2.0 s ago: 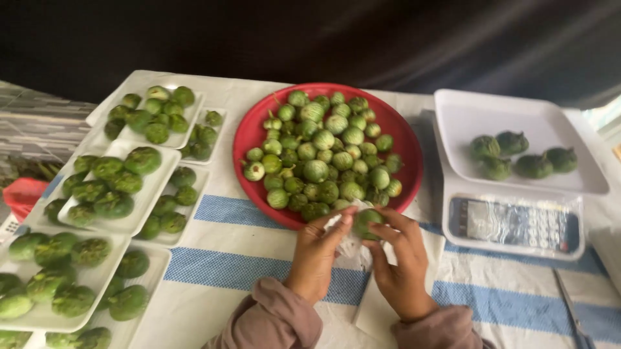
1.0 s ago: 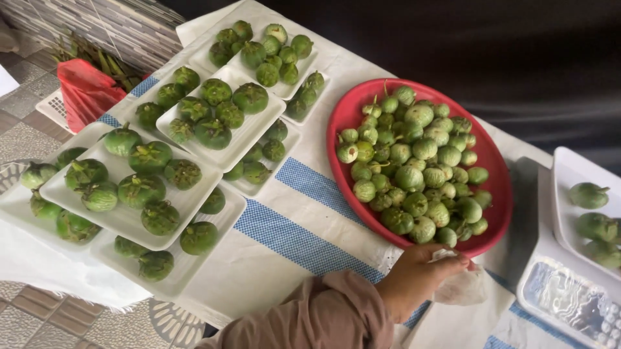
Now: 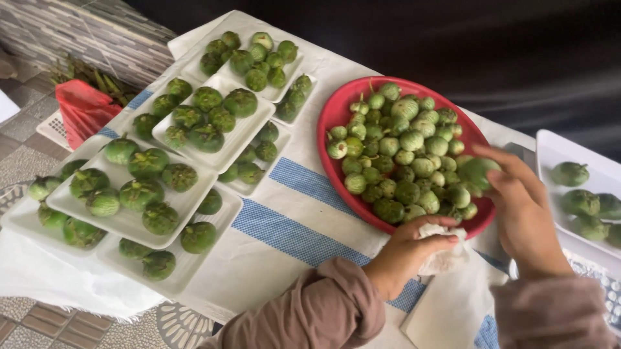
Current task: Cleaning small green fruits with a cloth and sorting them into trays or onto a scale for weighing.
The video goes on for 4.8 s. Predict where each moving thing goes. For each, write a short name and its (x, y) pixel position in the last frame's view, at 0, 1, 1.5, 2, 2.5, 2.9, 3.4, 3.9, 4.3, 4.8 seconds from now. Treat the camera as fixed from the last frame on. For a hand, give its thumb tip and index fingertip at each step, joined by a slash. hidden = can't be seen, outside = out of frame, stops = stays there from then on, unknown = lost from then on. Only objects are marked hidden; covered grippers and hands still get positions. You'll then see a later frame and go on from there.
crumpled white tissue: (441, 249) (448, 230) (446, 230) (452, 229) (441, 233) (442, 230) (444, 232) (452, 230) (445, 231) (451, 232)
round green eggplant: (478, 174) (462, 248) (466, 246) (469, 250) (465, 251) (466, 246) (479, 242) (469, 246) (466, 253) (473, 248)
left hand: (455, 240)/(458, 224) (436, 233)/(446, 223) (436, 239)/(441, 225) (449, 234)/(448, 220) (440, 230)/(444, 225) (431, 233)/(440, 233) (443, 233)/(441, 222) (459, 241)/(454, 214) (442, 230)/(446, 230) (457, 241)/(455, 224)
right hand: (491, 172)/(475, 151) (447, 258)/(474, 240) (446, 257)/(476, 236) (449, 260)/(468, 235) (455, 265)/(469, 241) (455, 258)/(477, 238) (475, 254)/(488, 226) (443, 253)/(465, 231) (448, 268)/(472, 242) (454, 257)/(471, 234)

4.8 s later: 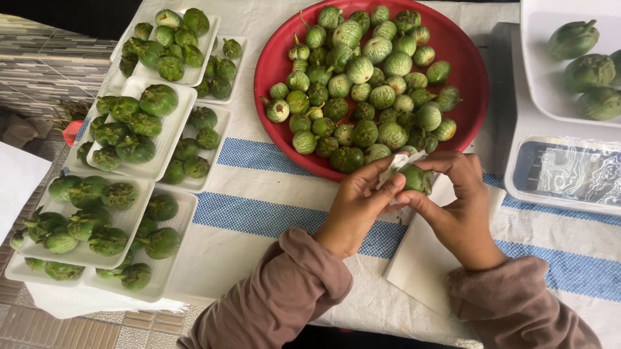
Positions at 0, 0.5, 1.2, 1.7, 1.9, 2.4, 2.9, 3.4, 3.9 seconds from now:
crumpled white tissue: (398, 167) (397, 187) (394, 166) (397, 155) (403, 156) (398, 169) (409, 184) (411, 193) (410, 217)
round green eggplant: (413, 180) (402, 179) (402, 176) (411, 178) (415, 179) (399, 187) (588, 102) (581, 101) (575, 101)
left hand: (402, 176)/(405, 155) (379, 161)/(403, 155) (379, 164)/(389, 155) (398, 175)/(407, 158) (400, 180)/(410, 160) (380, 163)/(396, 159) (400, 185)/(400, 163) (416, 205)/(421, 173) (411, 193)/(420, 193)
right hand: (401, 195)/(421, 162) (421, 185)/(422, 166) (398, 194)/(420, 168) (403, 192)/(427, 170) (403, 191)/(426, 170) (407, 205)/(407, 187) (572, 113)/(620, 100) (510, 103)/(541, 62) (347, 85)/(359, 60)

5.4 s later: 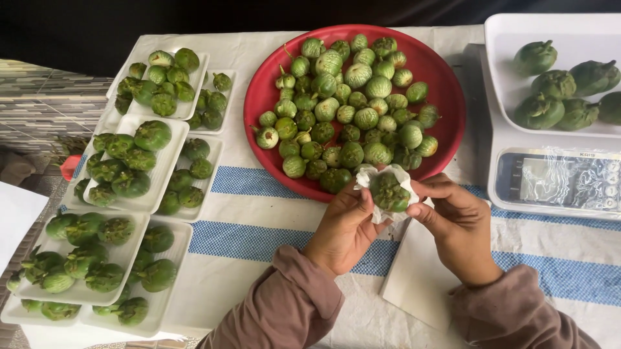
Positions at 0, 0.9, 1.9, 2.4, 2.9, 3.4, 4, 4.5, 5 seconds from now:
crumpled white tissue: (382, 189) (396, 195) (401, 188) (410, 194) (425, 193) (422, 197) (409, 181) (391, 181) (385, 178)
round green eggplant: (390, 192) (395, 205) (400, 195) (407, 203) (406, 202) (409, 205) (390, 188) (398, 193) (397, 186)
left hand: (369, 189)/(383, 175) (385, 190)/(394, 170) (414, 220)/(394, 170) (415, 227)/(407, 179) (403, 216)/(402, 171) (406, 220)/(405, 177) (388, 202)/(382, 157) (397, 213)/(386, 170) (395, 206)/(382, 168)
right hand: (405, 209)/(411, 182) (409, 212)/(401, 172) (428, 191)/(415, 177) (437, 187)/(425, 185) (429, 201)/(414, 188) (435, 189)/(430, 196) (413, 200)/(414, 168) (418, 194)/(415, 181) (424, 189)/(428, 165)

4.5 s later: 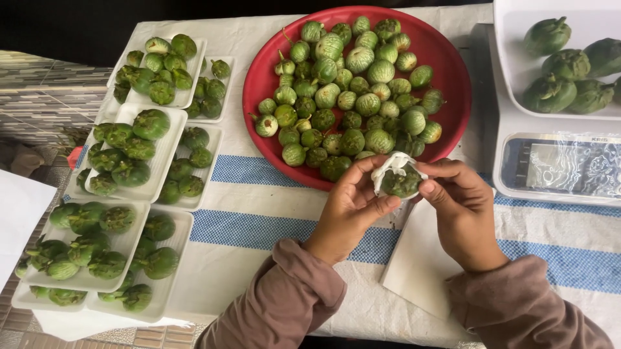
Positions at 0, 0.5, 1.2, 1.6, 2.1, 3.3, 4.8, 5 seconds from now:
crumpled white tissue: (392, 169) (386, 165) (381, 175) (379, 181) (378, 190) (391, 206) (395, 206) (392, 210)
round green eggplant: (400, 181) (398, 174) (394, 186) (393, 190) (392, 185) (543, 60) (537, 54) (537, 54)
left hand: (398, 202)/(388, 158) (396, 194)/(383, 155) (373, 178)/(380, 172) (380, 175)/(386, 164) (372, 170)/(383, 162) (384, 188)/(396, 174) (391, 182)/(400, 172) (384, 172)/(401, 175)
right hand: (420, 182)/(417, 168) (426, 177)/(431, 152) (386, 206)/(398, 170) (392, 210)/(399, 173) (392, 202)/(394, 164) (520, 83)/(568, 54) outside (298, 259)/(302, 213)

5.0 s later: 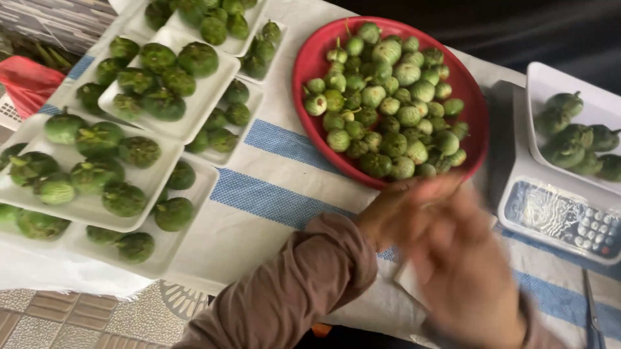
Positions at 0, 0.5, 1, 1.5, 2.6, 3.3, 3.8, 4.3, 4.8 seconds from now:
crumpled white tissue: (429, 218) (423, 226) (445, 199) (454, 175) (465, 173) (485, 186) (474, 183) (469, 185) (466, 188)
round green eggplant: (376, 74) (416, 84) (471, 98) (441, 186) (435, 184) (444, 192) (438, 180) (442, 184) (438, 186)
left hand: (443, 182)/(448, 189) (434, 199)/(439, 199) (437, 184)/(445, 172) (428, 172)/(443, 162) (457, 195)/(444, 160) (465, 191)/(473, 166) (446, 180)/(449, 159) (459, 184)/(469, 165) (471, 204)/(464, 164)
right hand: (438, 236)/(424, 196) (388, 82)/(362, 60) (468, 111)/(484, 86) (451, 204)/(468, 170) (467, 194)/(469, 196) (476, 190)/(471, 169) (511, 189)/(467, 169) (461, 190)/(460, 166) (466, 188)/(459, 173)

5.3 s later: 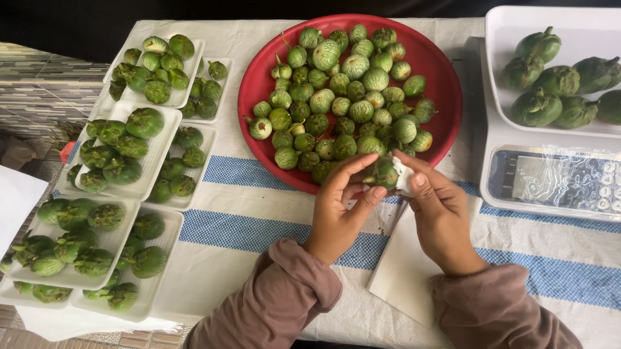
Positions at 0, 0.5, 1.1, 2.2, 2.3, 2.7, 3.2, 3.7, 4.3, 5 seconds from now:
crumpled white tissue: (403, 175) (403, 175) (401, 180) (417, 178) (415, 180) (410, 186) (419, 178) (410, 186) (425, 180) (409, 187)
round green eggplant: (382, 174) (384, 175) (384, 180) (392, 180) (390, 178) (386, 183) (394, 185) (384, 180) (395, 181) (381, 179)
left hand: (384, 191)/(376, 156) (375, 187)/(381, 150) (388, 194)/(377, 153) (386, 192)/(387, 152) (397, 204)/(384, 154) (397, 201)/(381, 161) (395, 200)/(388, 166) (397, 202)/(380, 159) (396, 199)/(384, 155) (394, 197)/(372, 165)
right hand: (414, 173)/(397, 156) (409, 172)/(404, 158) (410, 176)/(401, 168) (411, 179)/(408, 167) (410, 180)/(410, 169) (403, 184)/(404, 175) (418, 178)/(416, 171) (400, 187)/(398, 166) (419, 175)/(415, 166) (400, 182)/(399, 162)

